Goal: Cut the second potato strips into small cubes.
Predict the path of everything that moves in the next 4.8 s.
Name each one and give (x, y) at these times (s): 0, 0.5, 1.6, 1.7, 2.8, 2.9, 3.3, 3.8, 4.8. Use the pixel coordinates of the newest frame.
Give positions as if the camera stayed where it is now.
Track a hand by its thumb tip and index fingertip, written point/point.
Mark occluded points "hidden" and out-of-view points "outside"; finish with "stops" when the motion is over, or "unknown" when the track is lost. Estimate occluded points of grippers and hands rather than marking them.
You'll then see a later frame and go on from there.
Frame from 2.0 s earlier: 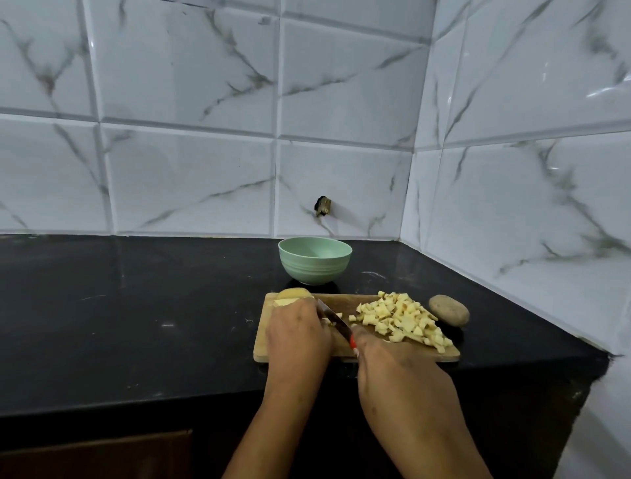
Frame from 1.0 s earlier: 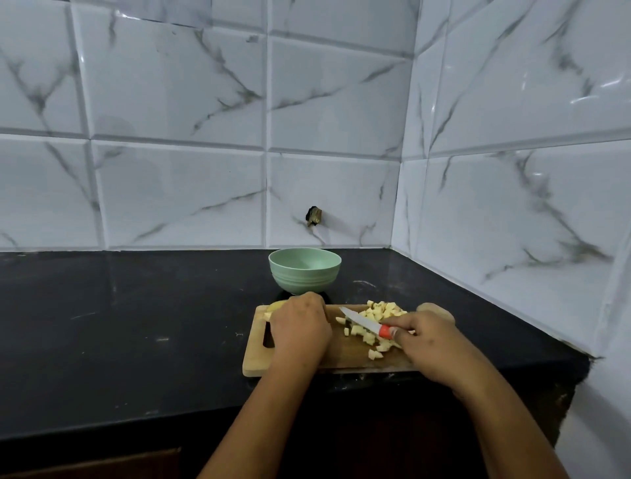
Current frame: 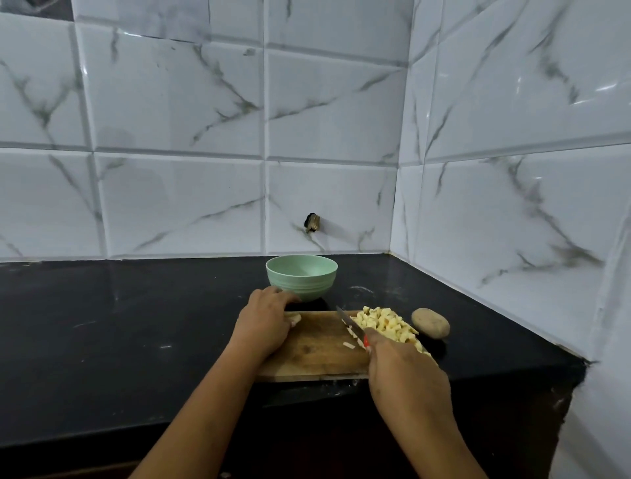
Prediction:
red-handled knife: (356, 330) (363, 339) (369, 340) (376, 332) (362, 347) (374, 340) (398, 331) (350, 342) (326, 336)
long peeled potato strip: (294, 320) (292, 321) (300, 336) (300, 337) (322, 340) stops
left hand: (298, 313)/(299, 296) (293, 315)/(285, 310) (297, 332)/(301, 324) (299, 333)/(304, 324) (329, 331)/(314, 318) (344, 341)/(323, 320) (342, 336)/(328, 318) (334, 337)/(321, 324) (323, 335)/(325, 326)
right hand: (378, 338)/(362, 307) (385, 338)/(369, 312) (387, 339)/(373, 317) (396, 331)/(386, 303) (378, 350)/(368, 324) (394, 346)/(383, 324) (417, 338)/(406, 319) (365, 344)/(358, 315) (341, 353)/(334, 345)

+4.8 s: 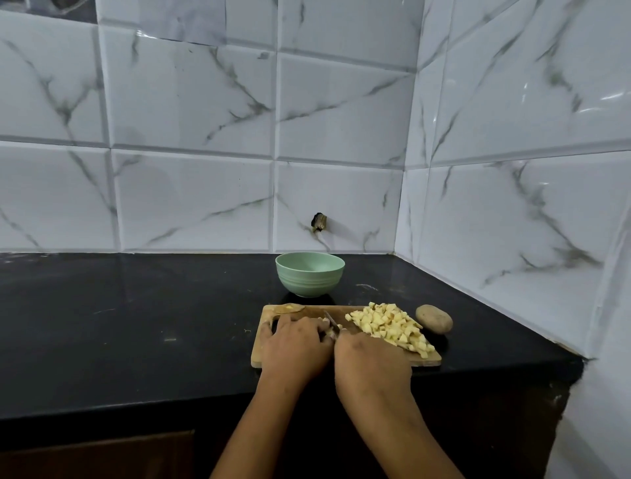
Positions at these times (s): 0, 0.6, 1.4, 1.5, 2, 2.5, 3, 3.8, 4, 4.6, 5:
red-handled knife: (335, 326) (343, 339) (359, 324) (359, 324) (358, 324) (366, 324) (351, 330) (337, 335) (341, 330) (328, 340) (352, 332)
long peeled potato strip: (331, 333) (335, 332) (340, 329) (340, 329) (340, 329) (336, 331) (338, 332) (329, 334) (327, 335) (317, 337) hidden
left hand: (332, 326)/(334, 318) (326, 330)/(330, 323) (320, 321)/(327, 309) (315, 316)/(329, 302) (327, 315)/(344, 311) (327, 335)/(320, 332) (329, 330)/(328, 331) (328, 329)/(329, 327) (325, 329)/(323, 327) (317, 331)/(322, 332) (321, 326)/(319, 324)
right hand: (349, 342)/(342, 335) (358, 348)/(357, 345) (370, 324)/(363, 304) (371, 325)/(365, 304) (369, 327)/(363, 306) (379, 329)/(372, 300) (371, 353)/(359, 310) (358, 364)/(345, 313) (357, 354)/(347, 307) (348, 362)/(333, 315) (370, 337)/(356, 313)

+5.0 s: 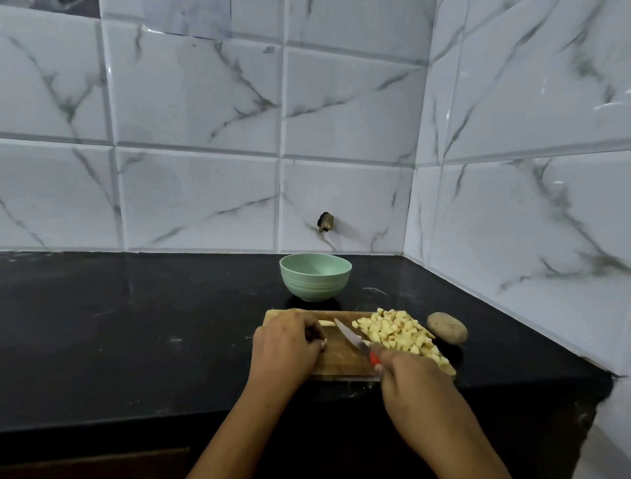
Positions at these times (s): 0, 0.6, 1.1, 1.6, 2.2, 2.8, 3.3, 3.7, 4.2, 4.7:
red-handled knife: (359, 343) (372, 347) (367, 335) (359, 340) (348, 340) (336, 337) (329, 336) (327, 340) (320, 342) (368, 326)
short peeled potato strip: (325, 323) (324, 323) (327, 324) (338, 337) (335, 338) (329, 340) (325, 340) (320, 342) (315, 343) hidden
left hand: (326, 334)/(324, 332) (316, 316)/(325, 303) (318, 312)/(321, 311) (335, 325)/(339, 321) (329, 324)/(330, 322) (329, 322)/(329, 320) (323, 327)/(327, 325) (312, 328)/(311, 326) (307, 331)/(307, 329) (314, 320)/(313, 322)
right hand: (379, 349)/(364, 322) (390, 343)/(375, 325) (382, 333)/(371, 309) (375, 344)/(364, 309) (370, 356)/(355, 316) (356, 358)/(344, 314) (354, 359)/(339, 315) (352, 360)/(337, 318) (342, 360)/(327, 331) (392, 337)/(373, 304)

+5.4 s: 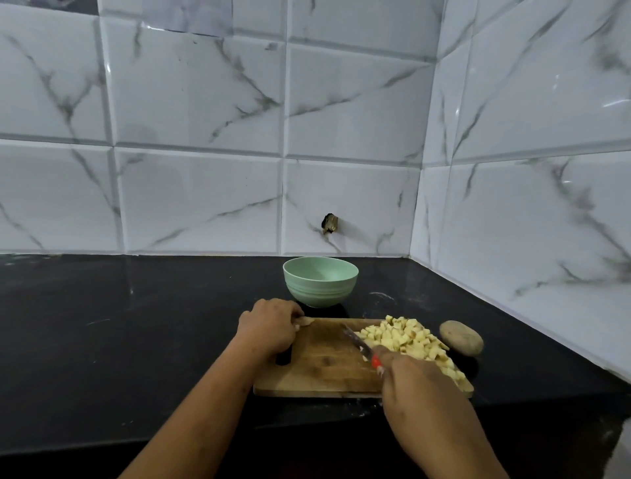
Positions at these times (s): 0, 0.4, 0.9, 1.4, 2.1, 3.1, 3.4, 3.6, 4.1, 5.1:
red-handled knife: (364, 349) (362, 350) (342, 341) (324, 336) (335, 361) (377, 366) (376, 365) (376, 359) (361, 356) (344, 350)
rounded potato end slice: (303, 322) (311, 335) (320, 342) (322, 345) (318, 342) (323, 343) (330, 340) (333, 341) (341, 355) (338, 356)
left hand: (300, 317)/(305, 308) (320, 327)/(312, 322) (319, 339)/(319, 327) (321, 340)/(323, 331) (316, 339)/(310, 332) (326, 335)/(335, 325) (320, 336)/(345, 327) (321, 340)/(339, 330) (339, 344)/(343, 340) (338, 342)/(328, 346)
right hand: (386, 351)/(368, 319) (387, 354)/(366, 321) (362, 349)/(351, 311) (341, 358)/(329, 326) (351, 378)/(336, 339) (400, 365)/(382, 341) (395, 367)/(382, 336) (391, 365)/(377, 336) (380, 365)/(366, 323) (371, 380)/(353, 323)

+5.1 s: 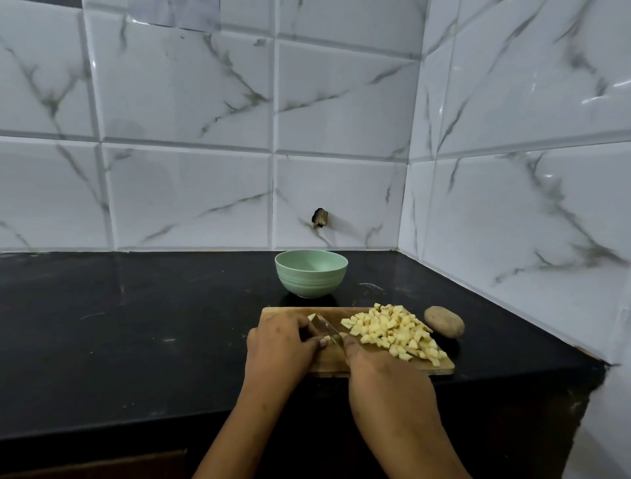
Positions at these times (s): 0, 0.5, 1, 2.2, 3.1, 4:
red-handled knife: (334, 334) (322, 335) (326, 347) (367, 342) (333, 336) (322, 344)
rounded potato end slice: (329, 340) (325, 340) (316, 343) hidden hidden hidden
left hand: (329, 328)/(319, 331) (319, 329)/(320, 329) (311, 327)/(313, 331) (305, 309)/(307, 302) (323, 327)/(322, 326) (306, 336)/(311, 329)
right hand: (360, 360)/(343, 308) (348, 363)/(330, 318) (344, 371)/(330, 325) (384, 342)/(369, 320) (360, 361)/(341, 312) (345, 361)/(327, 327)

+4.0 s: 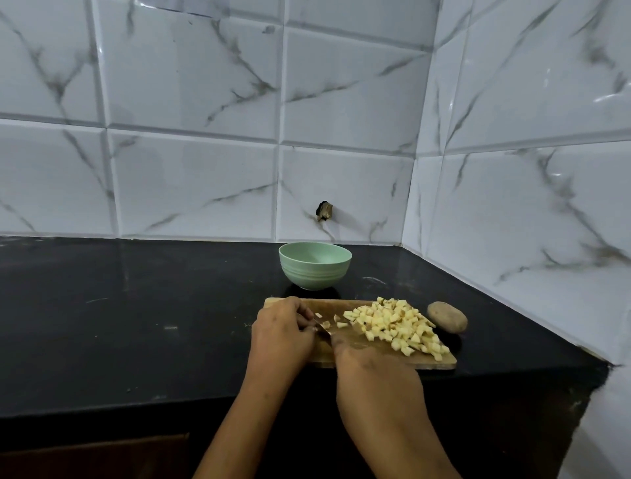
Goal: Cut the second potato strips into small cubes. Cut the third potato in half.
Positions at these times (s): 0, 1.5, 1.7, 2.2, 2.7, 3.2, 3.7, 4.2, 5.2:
red-handled knife: (324, 335) (362, 319) (379, 312) (394, 320) (439, 310) (468, 287) (456, 286) (380, 274) (338, 293)
whole unpeeled potato: (447, 317) (447, 317) (447, 317) (447, 317) (447, 317) (447, 317) (448, 313) (364, 311) (329, 307)
left hand: (309, 326)/(314, 320) (317, 300)/(315, 291) (322, 305)/(317, 298) (317, 312)/(319, 295) (346, 314)/(361, 304) (390, 306)/(403, 298) (376, 308)/(388, 301) (377, 316)/(377, 289) (333, 314)/(330, 292)
right hand: (347, 352)/(330, 319) (386, 320)/(366, 305) (400, 318)/(381, 300) (410, 321)/(392, 302) (459, 328)/(442, 306) (454, 308)/(476, 295) (433, 314)/(449, 312) (357, 341)/(357, 286) (356, 309)/(353, 307)

